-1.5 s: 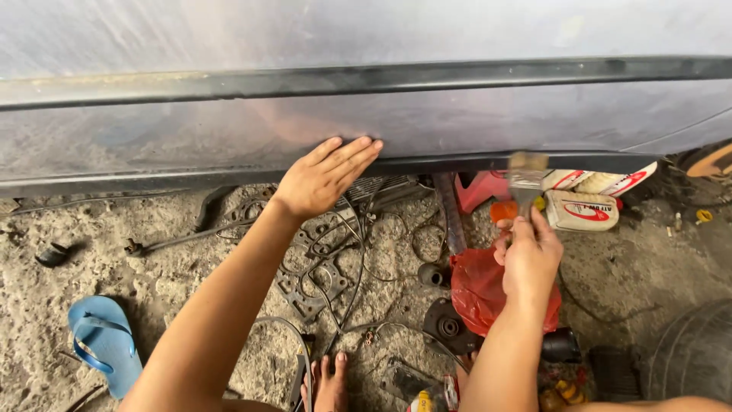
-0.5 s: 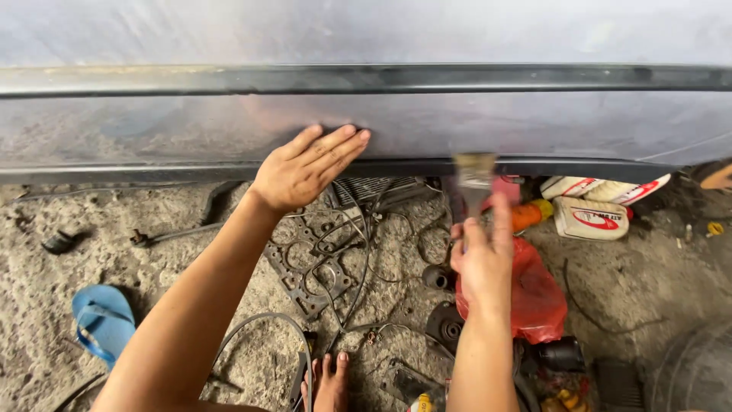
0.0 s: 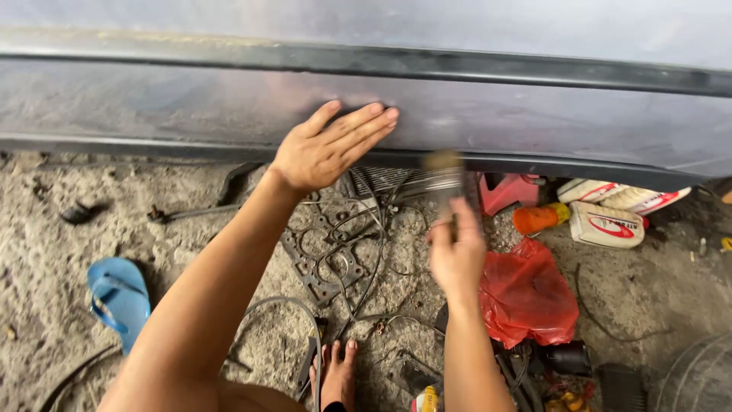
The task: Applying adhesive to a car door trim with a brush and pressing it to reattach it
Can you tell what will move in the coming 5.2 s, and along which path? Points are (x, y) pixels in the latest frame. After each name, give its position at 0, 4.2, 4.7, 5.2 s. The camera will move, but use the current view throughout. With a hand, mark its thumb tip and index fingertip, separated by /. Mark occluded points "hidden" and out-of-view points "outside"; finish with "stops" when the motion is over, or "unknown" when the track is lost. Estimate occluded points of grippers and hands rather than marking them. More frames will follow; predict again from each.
wooden paintbrush with purple handle tip: (447, 195) (404, 137) (424, 136) (461, 151)
left hand: (351, 145)/(393, 122) (411, 147)/(437, 164) (425, 144)/(435, 173) (456, 163)/(464, 198)

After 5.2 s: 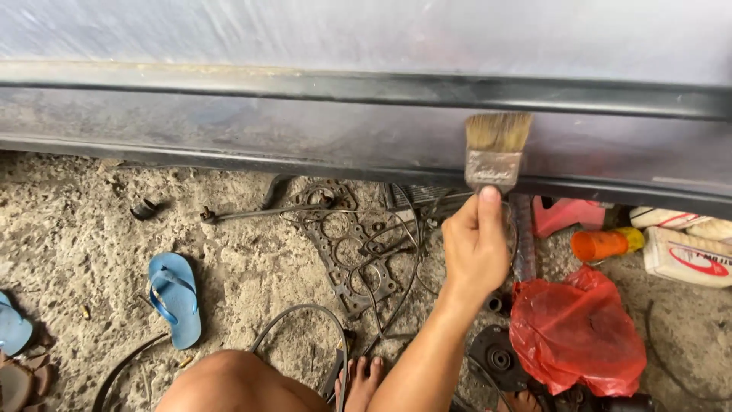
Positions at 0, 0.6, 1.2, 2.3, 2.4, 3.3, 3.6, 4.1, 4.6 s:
wooden paintbrush with purple handle tip: (491, 179) (405, 176) (461, 191) (489, 145) (579, 78) (558, 37) outside hidden (356, 8)
left hand: (483, 192)/(493, 230) (425, 191)/(436, 191) (463, 252)/(463, 167) (526, 136)/(540, 97) (575, 93)/(609, 58) (479, 58)/(516, 19) (250, 1)/outside unknown

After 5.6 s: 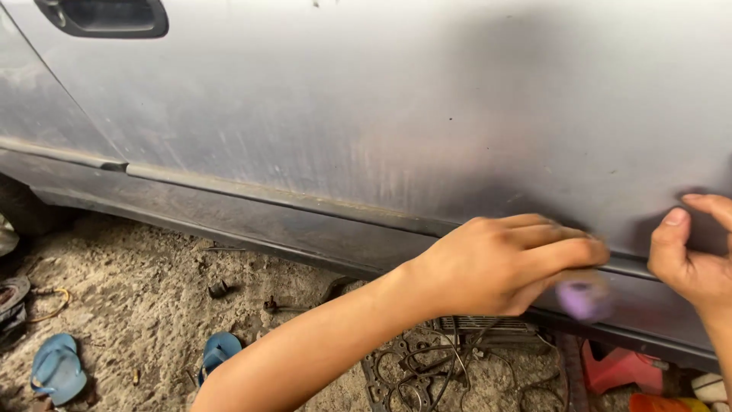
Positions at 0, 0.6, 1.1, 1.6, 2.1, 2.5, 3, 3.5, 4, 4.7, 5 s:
wooden paintbrush with purple handle tip: (581, 288) (521, 275) (527, 275) (483, 270) (473, 252) (492, 240) (489, 232) (447, 195) (423, 180) (430, 151) (399, 127)
left hand: (548, 271)/(589, 249) (513, 254)/(535, 237) (553, 327)/(556, 283) (491, 285)/(504, 260) (493, 271)/(483, 251) (505, 257)/(480, 230) (495, 246)/(504, 227) (467, 205)/(470, 190) (438, 185)/(437, 165) (454, 150)/(453, 130) (428, 128)/(413, 109)
right hand: (685, 212)/(690, 197) (680, 214)/(689, 201) (683, 217)/(689, 206) (679, 217)/(686, 207) (672, 219)/(679, 208) (575, 218)/(591, 167) (574, 213)/(576, 180) (569, 212)/(572, 191) (567, 204)/(571, 191) (573, 201)/(573, 192) (575, 198)/(573, 189)

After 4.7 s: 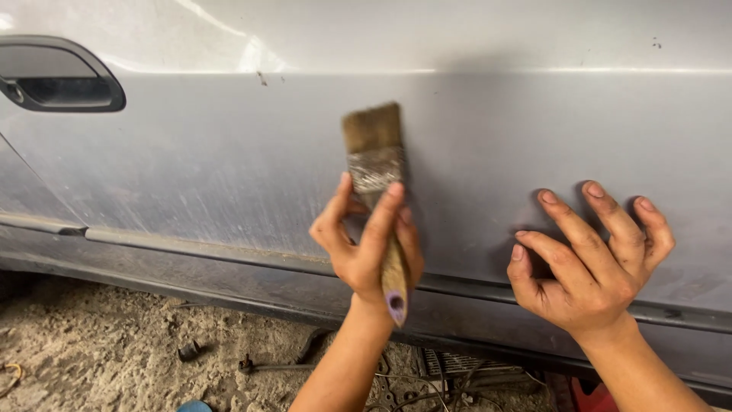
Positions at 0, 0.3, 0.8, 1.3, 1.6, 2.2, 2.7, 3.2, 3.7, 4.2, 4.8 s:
wooden paintbrush with purple handle tip: (383, 206) (352, 185) (415, 187) (455, 201) (485, 245) (440, 268) (489, 303) (458, 268) (488, 300) (492, 332) (409, 291)
left hand: (405, 204)/(403, 186) (380, 184)/(365, 168) (429, 182)/(433, 159) (471, 204)/(469, 184) (487, 245)/(499, 232) (453, 273)/(458, 258) (497, 298)/(488, 277) (480, 265)/(481, 247) (497, 300)/(471, 268) (496, 328)/(503, 306) (432, 302)/(434, 283)
right hand: (522, 245)/(522, 236) (523, 242)/(522, 233) (533, 241)/(529, 233) (543, 248)/(538, 242) (554, 257)/(546, 248) (707, 214)/outside (692, 220)/(695, 217) (689, 219)/(684, 215) (684, 220)/(679, 215) stops

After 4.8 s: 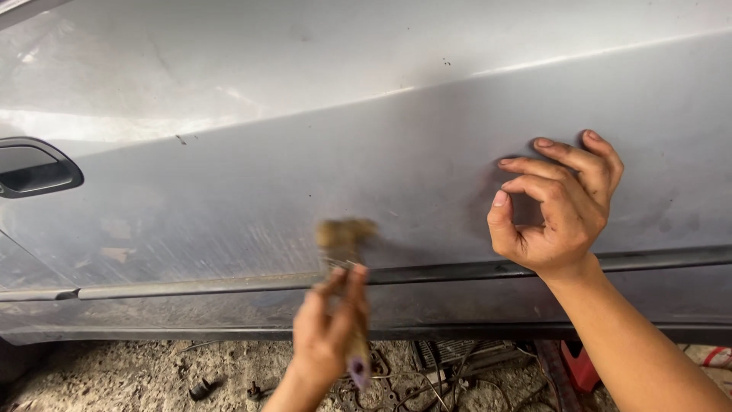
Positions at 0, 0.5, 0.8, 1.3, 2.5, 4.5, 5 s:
wooden paintbrush with purple handle tip: (348, 292) (392, 302) (340, 277) (337, 263) (154, 220) (295, 314) (268, 323)
left hand: (368, 298)/(369, 280) (397, 295)/(405, 306) (366, 278)/(365, 271) (353, 256)/(345, 265) (171, 217)/(168, 194) (302, 300)/(303, 283) (272, 306)/(276, 296)

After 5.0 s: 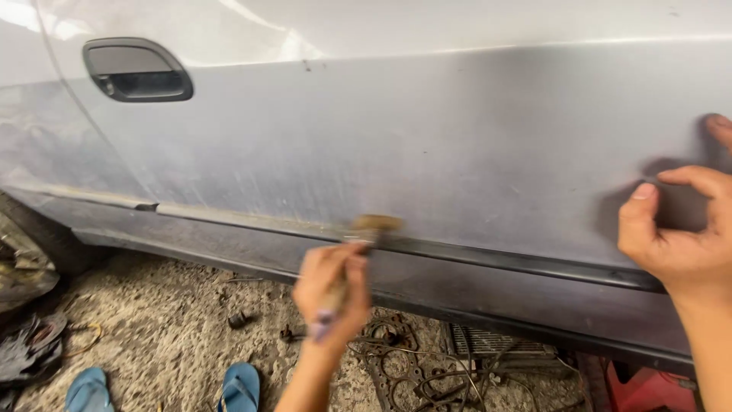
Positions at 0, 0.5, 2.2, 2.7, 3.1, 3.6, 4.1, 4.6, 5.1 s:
wooden paintbrush with purple handle tip: (349, 269) (422, 284) (465, 268) (323, 232) (362, 253) (446, 287) (388, 278) (280, 245) (446, 215)
left hand: (354, 254)/(361, 244) (442, 284)/(443, 259) (477, 263)/(468, 262) (344, 225)/(342, 231) (363, 253)/(372, 250) (451, 303)/(455, 288) (402, 293)/(403, 278) (300, 232)/(295, 233) (462, 218)/(459, 227)

